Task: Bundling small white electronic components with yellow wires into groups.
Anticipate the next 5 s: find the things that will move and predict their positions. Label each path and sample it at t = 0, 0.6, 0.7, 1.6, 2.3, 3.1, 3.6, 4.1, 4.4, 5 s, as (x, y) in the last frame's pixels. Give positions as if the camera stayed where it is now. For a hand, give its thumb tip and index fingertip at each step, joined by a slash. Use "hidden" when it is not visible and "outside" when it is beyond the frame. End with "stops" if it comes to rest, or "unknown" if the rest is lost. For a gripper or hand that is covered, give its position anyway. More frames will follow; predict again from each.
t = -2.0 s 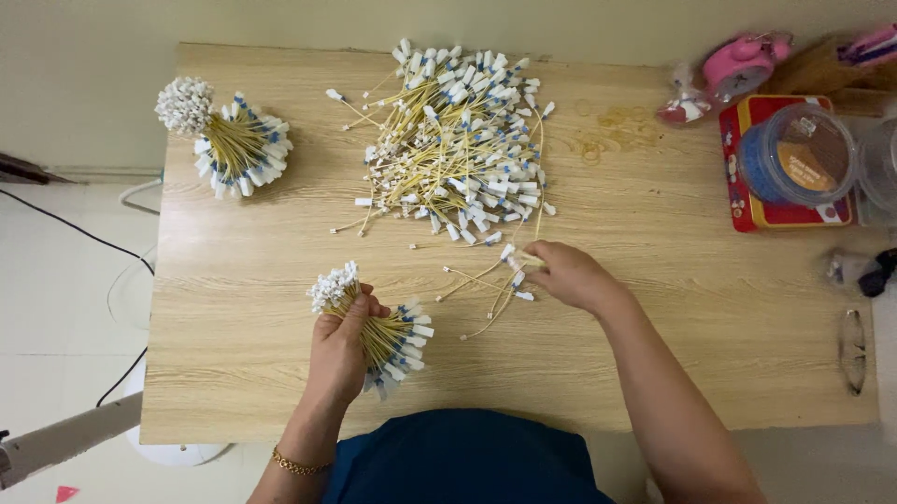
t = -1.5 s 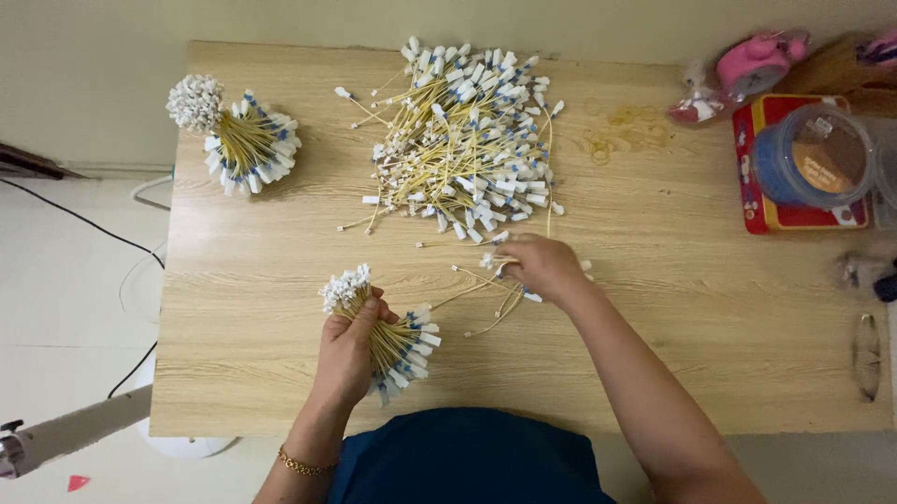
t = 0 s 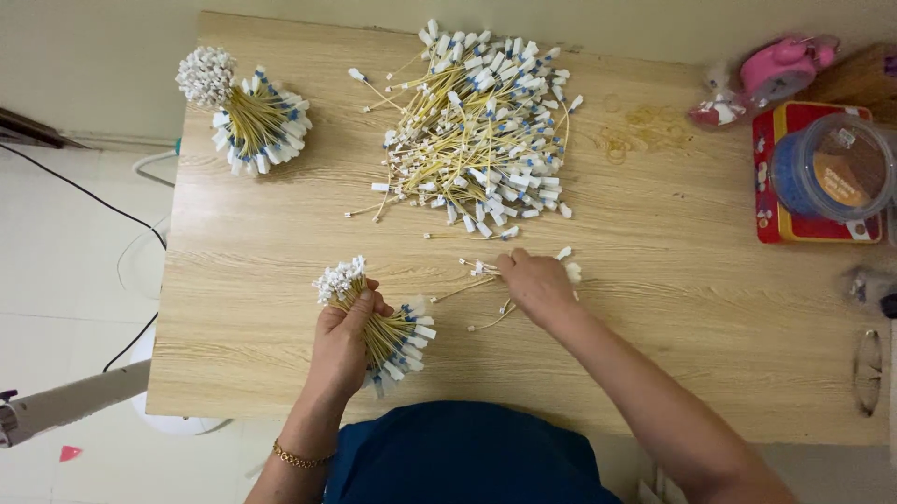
bundle of yellow wires with white connectors: (376, 319) (372, 325) (377, 330) (418, 368) (425, 373) (410, 381) (476, 363) (475, 348) (473, 339) (490, 372)
left hand: (366, 291)/(374, 288) (362, 297)/(372, 293) (366, 302)/(375, 298) (407, 341)/(414, 336) (416, 342)/(421, 335) (398, 349)/(405, 343) (488, 352)/(498, 349) (516, 341)/(506, 325) (500, 328)/(498, 321) (498, 347)/(500, 345)
right hand: (506, 283)/(513, 279) (516, 260)/(518, 247) (496, 266)/(500, 250) (567, 249)/(564, 250) (583, 313)/(586, 306) (471, 281)/(468, 290) (490, 295)/(474, 293) (497, 290)/(472, 276) (521, 285)/(506, 271) (510, 322)/(508, 318)

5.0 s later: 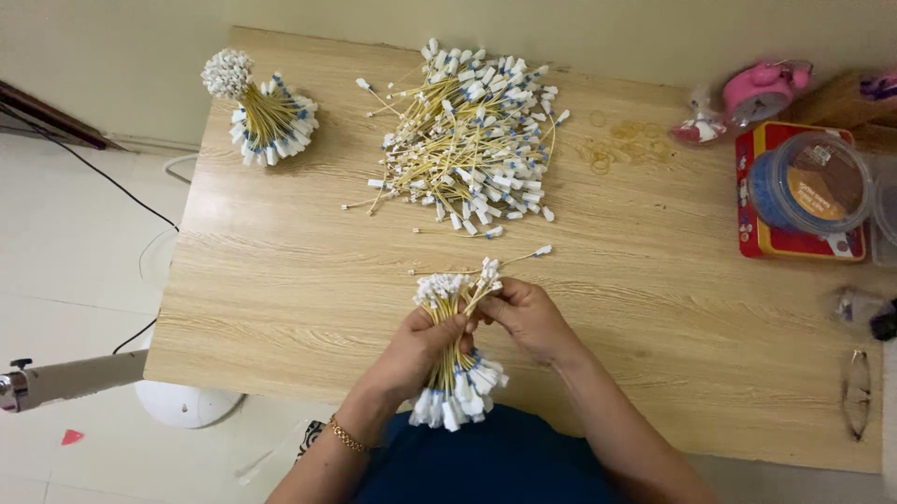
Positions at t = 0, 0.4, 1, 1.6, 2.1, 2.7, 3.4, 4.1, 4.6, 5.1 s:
bundle of yellow wires with white connectors: (451, 350) (447, 350) (449, 350) (458, 352) (433, 364) (394, 350) (365, 352) (403, 309) (391, 290) (393, 304)
left hand: (459, 325)/(462, 324) (455, 318)/(454, 312) (456, 319)/(461, 331) (469, 319)/(471, 335) (421, 338)/(435, 340) (394, 322)/(401, 322) (359, 324)/(363, 320) (420, 282)/(412, 287) (391, 263)/(407, 263) (395, 278)/(405, 277)
right hand: (474, 305)/(473, 300) (568, 287)/(573, 262) (601, 256)/(600, 249) (491, 284)/(471, 262) (417, 320)/(410, 295) (518, 275)/(520, 255) (445, 269)/(454, 248) (434, 289)/(430, 280) (481, 165)/(469, 158) (452, 138)/(453, 131)

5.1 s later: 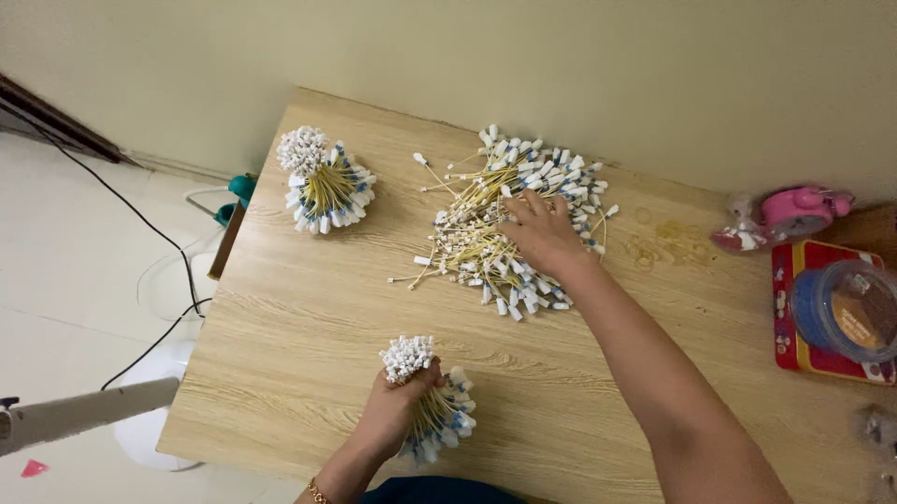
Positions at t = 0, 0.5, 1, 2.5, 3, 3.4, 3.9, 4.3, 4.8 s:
bundle of yellow wires with white connectors: (426, 398) (425, 404) (449, 388) (429, 412) (436, 405) (435, 408) stops
left hand: (431, 370)/(440, 368) (429, 371)/(437, 372) (481, 392)/(482, 399) (428, 380)/(436, 379) (441, 378)/(449, 378) (437, 378)/(448, 389) (440, 382)/(450, 383) stops
right hand: (501, 227)/(499, 215) (572, 221)/(559, 219) (501, 363)/(501, 373) (590, 245)/(598, 257) (619, 256)/(609, 248) (622, 266)/(601, 260) (621, 275)/(621, 260) (567, 257)/(574, 232) (655, 203)/(640, 206)

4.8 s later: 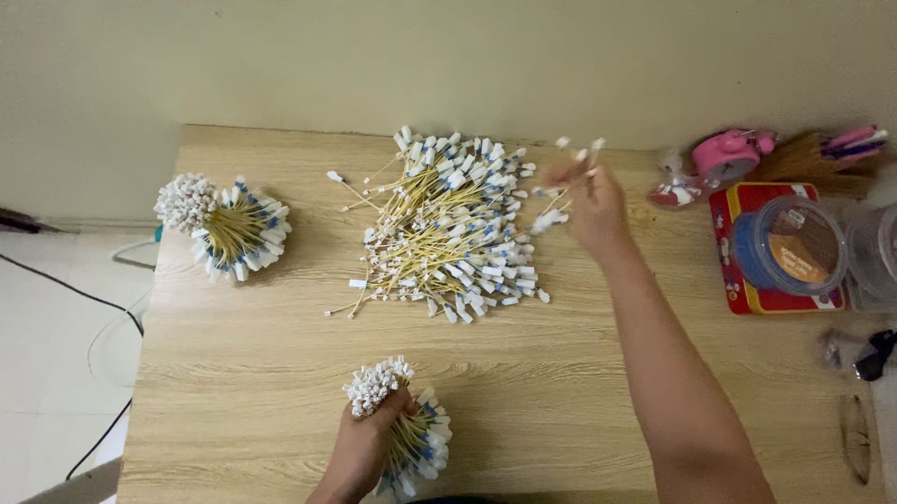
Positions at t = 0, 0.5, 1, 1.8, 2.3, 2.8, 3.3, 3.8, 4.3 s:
bundle of yellow wires with white connectors: (399, 424) (396, 426) (410, 423) (388, 440) (370, 461) (362, 474) (362, 473) (374, 470) (399, 413)
left hand: (398, 394)/(409, 398) (395, 400)/(407, 404) (413, 393)/(421, 410) (387, 404)/(398, 414) (369, 425)/(382, 426) (358, 432)/(371, 434) (360, 429)/(372, 437) (372, 429)/(386, 431) (438, 433)/(440, 415)
right hand: (574, 168)/(561, 173) (543, 232)/(535, 217) (492, 235)/(483, 220) (466, 265)/(475, 280) (489, 370)/(477, 366) (489, 377)/(478, 380) (511, 369)/(496, 371) (498, 363)/(489, 349) (457, 395)/(454, 383)

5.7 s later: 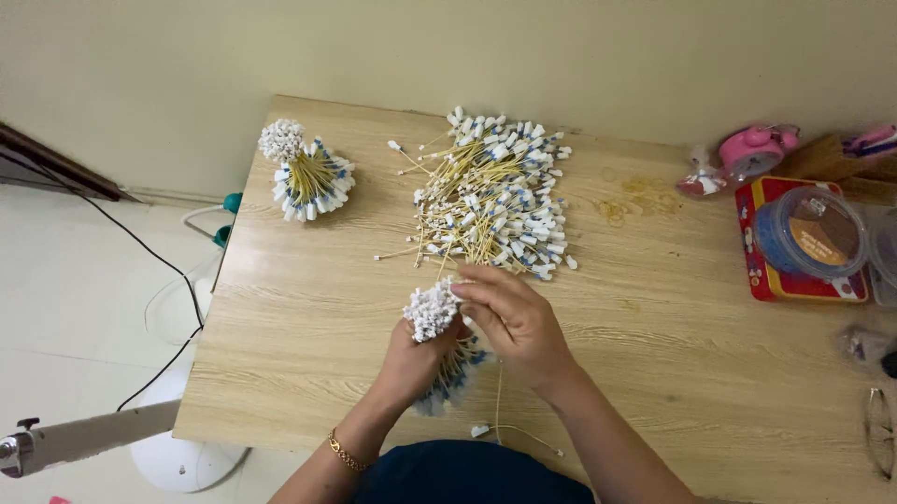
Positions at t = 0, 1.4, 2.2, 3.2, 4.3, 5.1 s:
bundle of yellow wires with white connectors: (443, 347) (406, 361) (402, 373) (392, 368) (395, 369) (406, 370)
small bunch of yellow wires with white connectors: (499, 409) (504, 394) (518, 389) (500, 300) (480, 295) (536, 277)
left hand: (468, 316)/(475, 322) (417, 334)/(419, 327) (410, 343)/(413, 333) (401, 338)/(405, 331) (403, 342)/(405, 340) (413, 344)/(419, 342)
right hand: (462, 308)/(452, 290) (493, 387)/(508, 384) (512, 389)/(527, 407) (498, 309)/(503, 304) (471, 304)/(460, 291) (534, 262)/(524, 240)

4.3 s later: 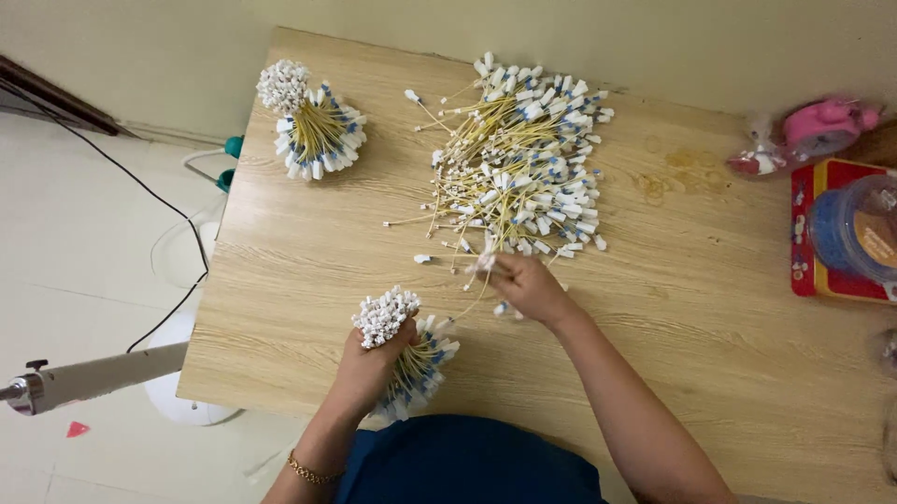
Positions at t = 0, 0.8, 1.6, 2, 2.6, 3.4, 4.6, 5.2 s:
bundle of yellow wires with white connectors: (406, 353) (418, 352) (419, 357) (421, 359) (413, 352) (409, 364) (421, 364) (420, 367)
small bunch of yellow wires with white connectors: (502, 280) (565, 268) (622, 277) (643, 281) (645, 239) (585, 272) (563, 309) (543, 309)
left hand: (416, 324)/(419, 322) (426, 326)/(433, 323) (429, 330)/(434, 324) (430, 335)/(435, 328) (421, 329)/(424, 324) (417, 333)/(424, 323) (435, 334)/(437, 326) (432, 336)/(434, 330)
right hand: (489, 282)/(478, 268) (563, 244)/(554, 219) (635, 244)/(623, 236) (643, 251)/(636, 256) (649, 224)/(651, 230) (572, 253)/(576, 249) (541, 309)/(559, 298) (529, 301)/(538, 314)

